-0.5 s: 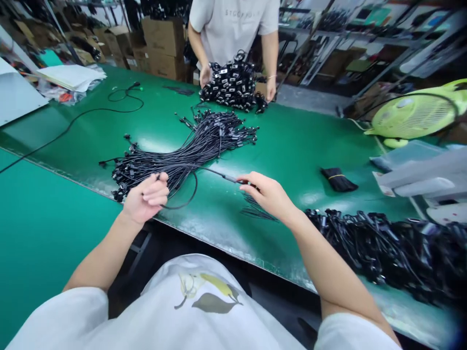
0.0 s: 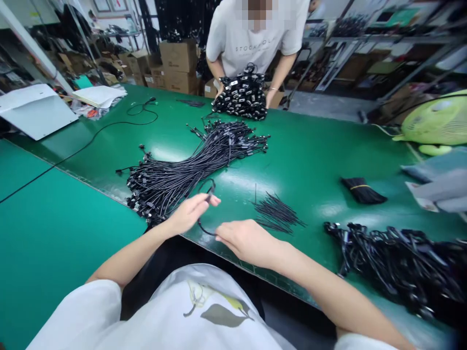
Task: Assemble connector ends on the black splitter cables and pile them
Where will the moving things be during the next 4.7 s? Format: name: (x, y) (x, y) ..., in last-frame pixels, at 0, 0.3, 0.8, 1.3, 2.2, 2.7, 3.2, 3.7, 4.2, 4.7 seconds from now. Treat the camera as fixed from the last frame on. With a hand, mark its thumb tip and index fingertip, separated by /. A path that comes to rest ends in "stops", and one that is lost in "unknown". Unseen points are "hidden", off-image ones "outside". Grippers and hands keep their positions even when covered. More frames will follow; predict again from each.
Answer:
black splitter cable: (203, 209) (210, 207) (216, 202) (213, 203) (226, 225) (220, 233) (219, 253) (236, 244) (234, 216) (253, 223)
thin black twist tie: hidden hidden hidden hidden hidden hidden hidden hidden (300, 215) (284, 223)
left hand: (205, 199)/(210, 203) (212, 215)/(212, 223) (210, 211)/(218, 215) (207, 204)/(208, 214) (224, 230)/(227, 235) (226, 236)/(221, 246) (237, 250)/(229, 253) (226, 241)/(222, 249) (238, 222)/(235, 227) (257, 228)/(257, 226)
right hand: (222, 230)/(225, 235) (219, 211)/(220, 217) (223, 208)/(223, 215) (232, 198)/(228, 211) (239, 210)/(226, 213) (226, 222)/(218, 218) (230, 247)/(236, 246) (243, 246)/(241, 233) (305, 217)/(301, 218) (295, 226)/(289, 228)

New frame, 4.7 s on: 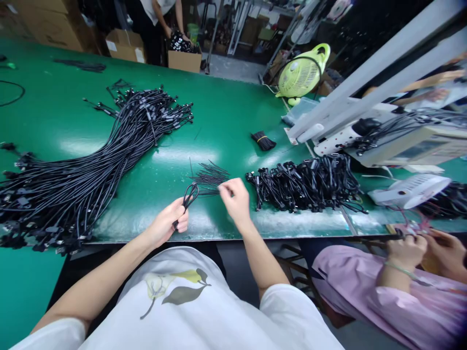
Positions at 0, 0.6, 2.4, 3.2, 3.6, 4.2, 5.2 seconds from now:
black splitter cable: (187, 201) (163, 232) (173, 203) (190, 210) hidden hidden hidden
black splitter cable: hidden hidden hidden hidden hidden (109, 192) outside
left hand: (188, 205)/(192, 201) (180, 223)/(176, 224) (182, 209)/(184, 202) (191, 217)/(190, 205) (121, 202)/(124, 183) (100, 223)/(112, 204) unknown
right hand: (222, 188)/(219, 191) (178, 224)/(178, 218) (173, 211)/(176, 216) (195, 212)/(197, 207) (283, 190)/(285, 184) (123, 182)/(117, 173) (121, 128)/(127, 135)

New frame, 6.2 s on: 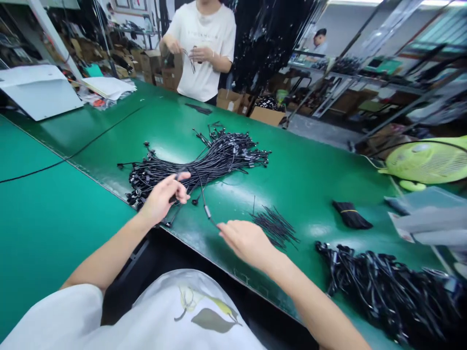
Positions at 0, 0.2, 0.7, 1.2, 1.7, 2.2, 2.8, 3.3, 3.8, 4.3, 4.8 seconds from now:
black splitter cable: (200, 190) (205, 215) (217, 209) (225, 227) (239, 240) (238, 230) (236, 229) (237, 230) (238, 232) stops
left hand: (180, 180)/(189, 176) (212, 212)/(218, 215) (209, 208)/(204, 225) (221, 232)/(219, 240) (236, 254)/(236, 260) (236, 245)/(231, 254) (233, 244)/(231, 247) (232, 243)/(230, 248) (238, 246)/(230, 254) (237, 245)/(229, 252) (236, 246)/(230, 249)
right hand: (222, 233)/(221, 230) (210, 245)/(214, 252) (236, 198)/(230, 214) (238, 202)/(224, 208) (263, 202)/(241, 208) (241, 224)/(238, 219) (246, 226)/(240, 222) (251, 223)/(245, 229) (247, 227)/(243, 229) (247, 224)/(241, 224) (250, 224)/(235, 221)

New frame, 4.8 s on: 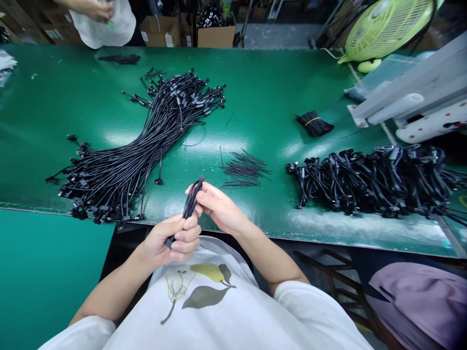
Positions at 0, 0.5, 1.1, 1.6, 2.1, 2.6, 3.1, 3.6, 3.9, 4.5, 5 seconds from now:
black splitter cable: (189, 208) (191, 210) (200, 201) (204, 198) (210, 199) (201, 193) (191, 216) (189, 224) (194, 200) (193, 203) (200, 195)
thin black twist tie: hidden hidden hidden (265, 168) (220, 199) (192, 193) hidden hidden hidden hidden hidden
left hand: (190, 222)/(185, 228) (192, 215)/(192, 228) (203, 206)/(200, 218) (207, 202)/(205, 214) (211, 200)/(218, 198) (205, 196)/(202, 205) (199, 209)/(196, 215) (206, 217)/(201, 216) (200, 189)/(199, 197) (197, 187)/(208, 193) (199, 191)/(209, 197)
right hand: (195, 192)/(188, 193) (192, 195)/(193, 199) (269, 172)/(265, 167) (272, 169)/(266, 168) (228, 196)/(224, 197) (205, 210)/(194, 212) (200, 220)/(205, 217) (202, 221)/(208, 217) (204, 199)/(204, 199) (199, 199)/(205, 207) (202, 195)/(206, 206)

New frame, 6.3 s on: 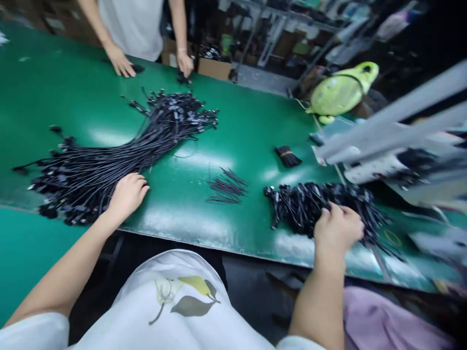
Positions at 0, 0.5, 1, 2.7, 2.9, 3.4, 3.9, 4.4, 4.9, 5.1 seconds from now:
black splitter cable: hidden hidden (146, 149) (148, 161) (173, 135) (166, 175) (174, 192) (165, 204) (173, 190) (175, 200)
left hand: (148, 186)/(148, 184) (117, 155)/(117, 154) (119, 174)/(125, 171) (72, 126)/(82, 128) (74, 120)/(83, 123) (120, 146)/(129, 149) (137, 200)/(151, 209) (165, 187)/(173, 190) (165, 190)/(172, 199) (167, 199)/(168, 212)
right hand: (325, 205)/(326, 199) (192, 187)/(189, 188) (165, 120)/(165, 122) (234, 177)/(229, 181) (256, 161)/(250, 166) (218, 193)/(217, 199) (245, 159)/(239, 161) (178, 234)/(187, 235) (193, 177)/(190, 195) (194, 178)/(184, 184)

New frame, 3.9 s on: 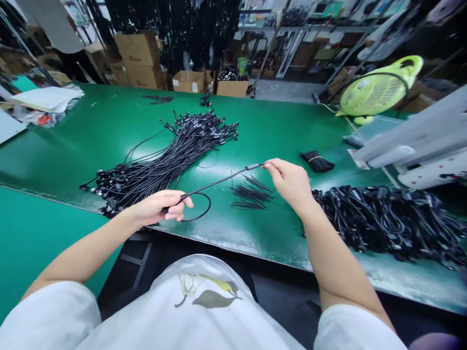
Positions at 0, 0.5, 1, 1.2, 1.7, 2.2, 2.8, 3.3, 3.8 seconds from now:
black splitter cable: (204, 193) (198, 201) (204, 190) (206, 199) (213, 209) (214, 220) (235, 223) (219, 202) (216, 200)
thin black twist tie: hidden hidden hidden hidden hidden hidden hidden (270, 189) (214, 206)
left hand: (180, 195)/(188, 204) (199, 186)/(204, 190) (198, 190)/(203, 199) (199, 198)/(200, 211) (214, 217)/(214, 212) (219, 216)/(219, 223) (234, 231)/(227, 242) (222, 209)/(217, 218) (217, 205)/(221, 205)
right hand: (267, 164)/(261, 167) (209, 229)/(216, 232) (221, 179)/(218, 195) (222, 179)/(213, 185) (215, 178)/(210, 185) (221, 180)/(218, 188) (232, 213)/(234, 212) (278, 190)/(273, 191) (218, 210)/(216, 211)

